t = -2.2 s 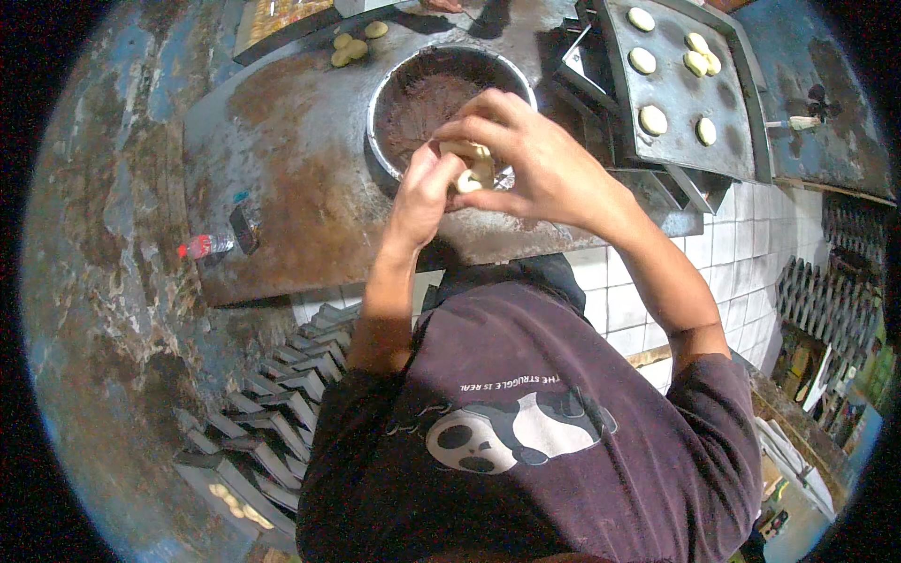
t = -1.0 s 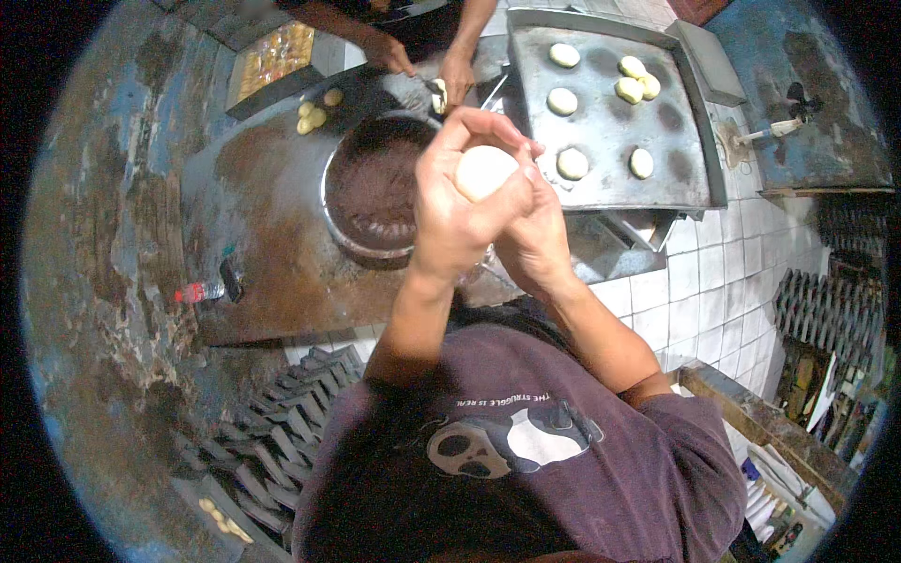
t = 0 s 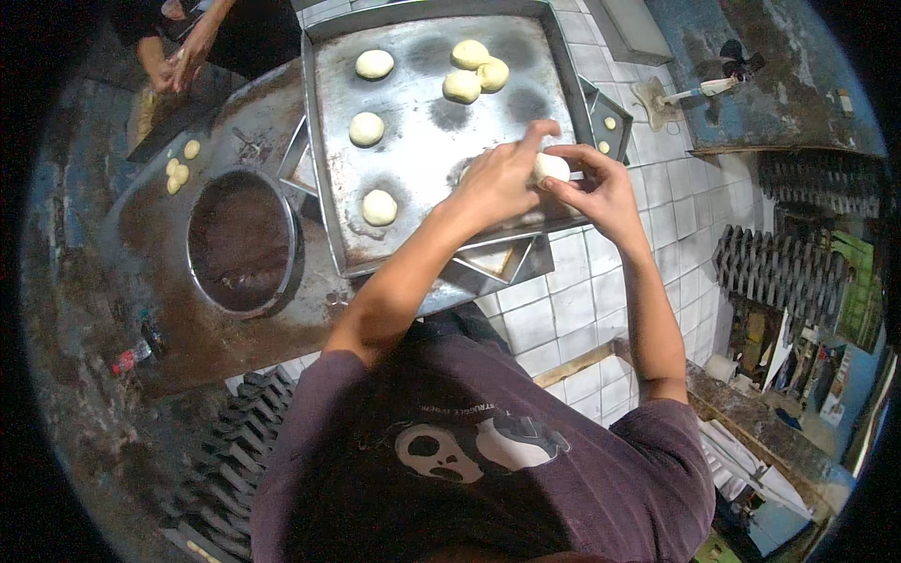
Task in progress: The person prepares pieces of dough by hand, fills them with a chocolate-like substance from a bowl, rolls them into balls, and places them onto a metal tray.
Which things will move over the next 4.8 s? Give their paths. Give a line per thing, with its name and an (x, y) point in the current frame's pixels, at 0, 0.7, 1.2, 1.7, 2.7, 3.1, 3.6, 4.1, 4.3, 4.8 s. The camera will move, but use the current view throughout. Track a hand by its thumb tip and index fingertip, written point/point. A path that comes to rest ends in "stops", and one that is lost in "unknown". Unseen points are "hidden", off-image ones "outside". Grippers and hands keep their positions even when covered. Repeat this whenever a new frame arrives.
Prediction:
pale dough ball: (462, 86) (462, 86) (379, 136) (216, 253) (238, 326) (213, 352) (216, 352) (209, 347) (205, 334) (207, 317)
metal spoon: (301, 348) (301, 348) (301, 348) (301, 348) (360, 303) (277, 311) (259, 266) (244, 293) (193, 334) (293, 359)
left hand: (539, 193)/(541, 128) (421, 235)/(396, 200) (323, 187)/(336, 165) (158, 267)/(207, 243) (249, 336)/(238, 317) (224, 351)/(220, 343) (227, 352)/(221, 345) (222, 344)/(213, 337) (219, 335)/(208, 326) (220, 319)/(212, 311)
right hand: (546, 186)/(547, 153) (495, 117)/(475, 91) (396, 143)/(379, 129) (191, 269)/(206, 261) (370, 314)/(373, 297) (302, 317)/(291, 298) (282, 266)/(276, 249) (265, 284)/(262, 285) (222, 318)/(211, 317) (316, 315)/(313, 304)

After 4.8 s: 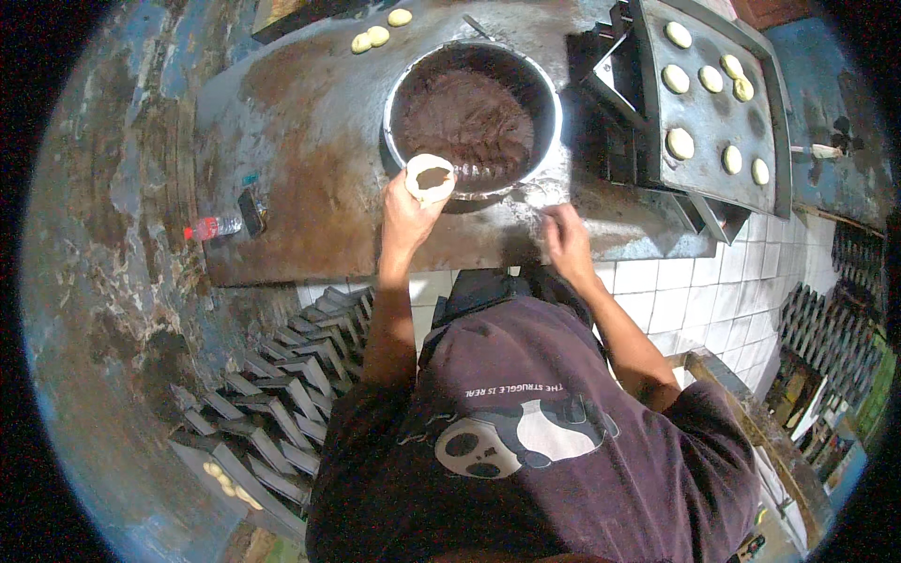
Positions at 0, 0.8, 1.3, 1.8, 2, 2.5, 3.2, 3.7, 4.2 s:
pale dough ball: (429, 177) (506, 197) (498, 187) (540, 188) (584, 150) (751, 166) (782, 146) (757, 123) hidden
left hand: (456, 184)/(444, 171) (513, 217)/(509, 184) (479, 171)/(499, 158) (521, 165)/(532, 144) (562, 147)/(543, 111) (764, 186)/(763, 143) (767, 156)/(774, 118) (729, 125)/(717, 67) (646, 127)/(619, 81)
right hand: (551, 222)/(549, 210) (524, 194)/(515, 178) (511, 204)/(512, 162) (536, 208)/(537, 132) (587, 153)/(575, 136) (715, 155)/(710, 127) (777, 162)/(780, 134) (741, 131)/(753, 111) (740, 119)/(742, 94)

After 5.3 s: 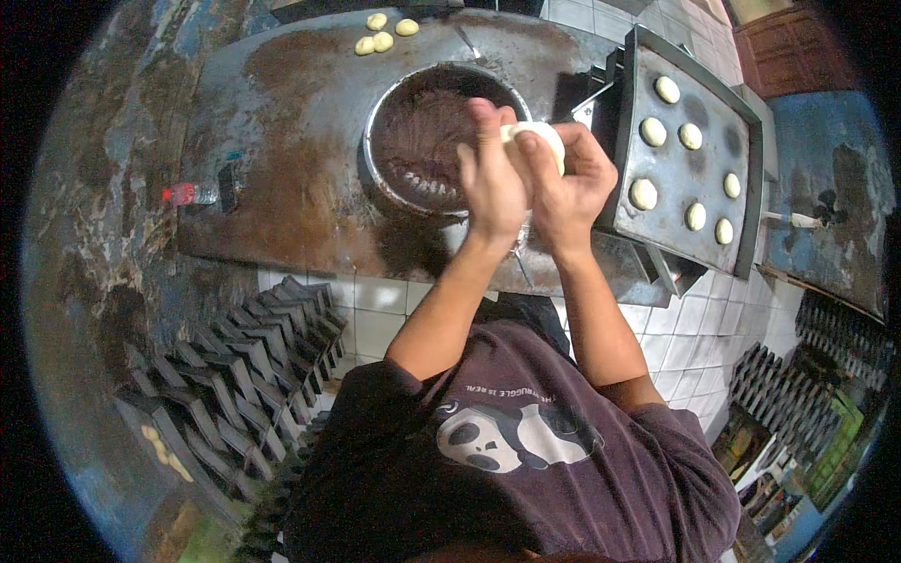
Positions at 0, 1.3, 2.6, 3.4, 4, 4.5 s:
pale dough ball: (536, 144) (345, 222) (369, 193) (457, 219) (454, 214) (438, 215)
metal spoon: (522, 266) (452, 185) (402, 199) (475, 242) (515, 267) (515, 267)
left hand: (458, 103)/(513, 127) (357, 229)/(350, 221) (394, 199)/(386, 186) (460, 248)/(472, 215) (457, 243)/(465, 199) (432, 186)/(459, 183)
right hand: (520, 135)/(531, 136) (471, 188)/(462, 171) (440, 225)/(415, 202) (461, 237)/(466, 198) (471, 206)/(471, 190) (447, 222)/(454, 185)

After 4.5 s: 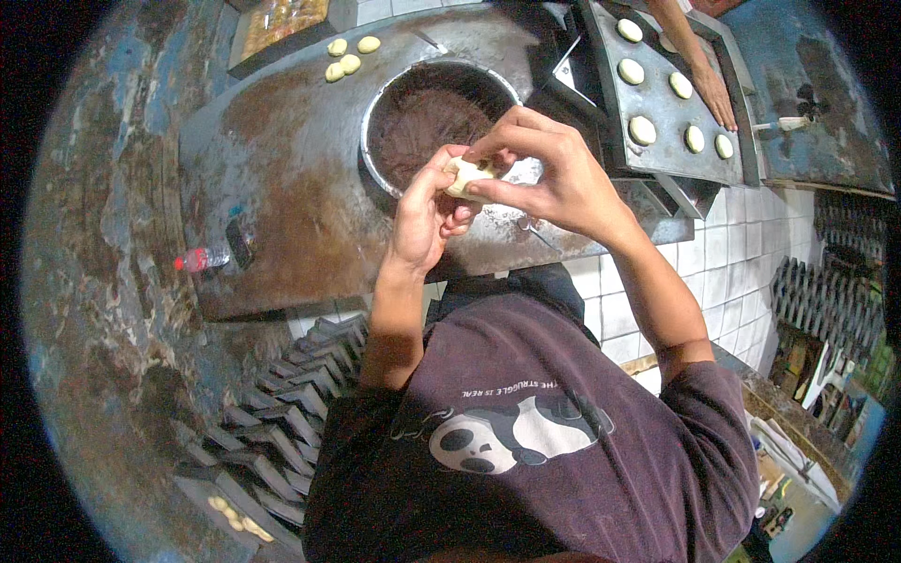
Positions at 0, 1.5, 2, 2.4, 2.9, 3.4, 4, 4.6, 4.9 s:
pale dough ball: (472, 179) (737, 111) (708, 60) (708, 58) (708, 58) (708, 58) hidden hidden hidden
pale dough ball: hidden hidden hidden hidden hidden (672, 102) (640, 122) (557, 132) (527, 148)
left hand: (452, 165)/(475, 157) (704, 125)/(703, 87) (700, 80)/(696, 25) (573, 108)/(534, 61) (553, 120)/(523, 89) (594, 118)/(579, 93) (603, 141)/(588, 118) (516, 90)/(540, 133) (464, 105)/(518, 121)
right hand: (479, 189)/(475, 154) (717, 142)/(718, 103) (687, 67)/(693, 51) (695, 31)/(681, 30) (796, 59)/(765, 34) (715, 158)/(698, 133) (643, 126)/(635, 123) (545, 152)/(553, 133) (534, 97)/(527, 110)

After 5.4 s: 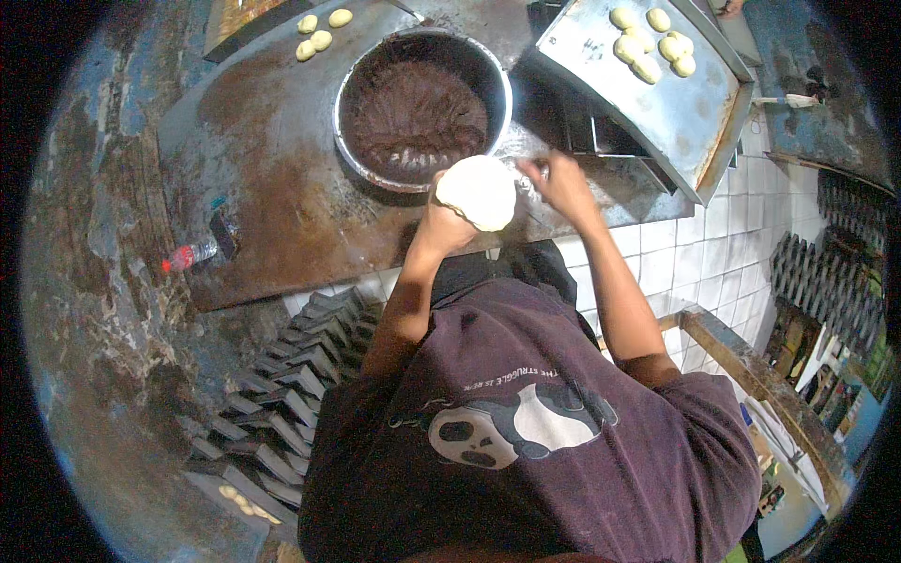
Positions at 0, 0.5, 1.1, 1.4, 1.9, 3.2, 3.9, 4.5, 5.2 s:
pale dough ball: (476, 193) (356, 225) (334, 241) (338, 231) (361, 197) (426, 177) (579, 146) (644, 95) (574, 64)
metal spoon: (494, 192) (448, 165) (414, 154) (410, 167) (390, 191) (527, 221) stops
left hand: (498, 207)/(492, 172) (375, 224)/(364, 211) (364, 235)/(345, 228) (370, 228)/(352, 222) (383, 193)/(371, 183) (411, 165)/(429, 151) (627, 156)/(621, 132) (654, 105)/(644, 58) (498, 218)/(473, 201)
right hand: (524, 171)/(537, 178) (470, 173)/(459, 155) (430, 154)/(420, 144) (432, 169)/(421, 174) (441, 213)/(415, 194) (420, 209)/(410, 151) (566, 135)/(559, 110) (675, 137)/(662, 115) (576, 73)/(568, 40)

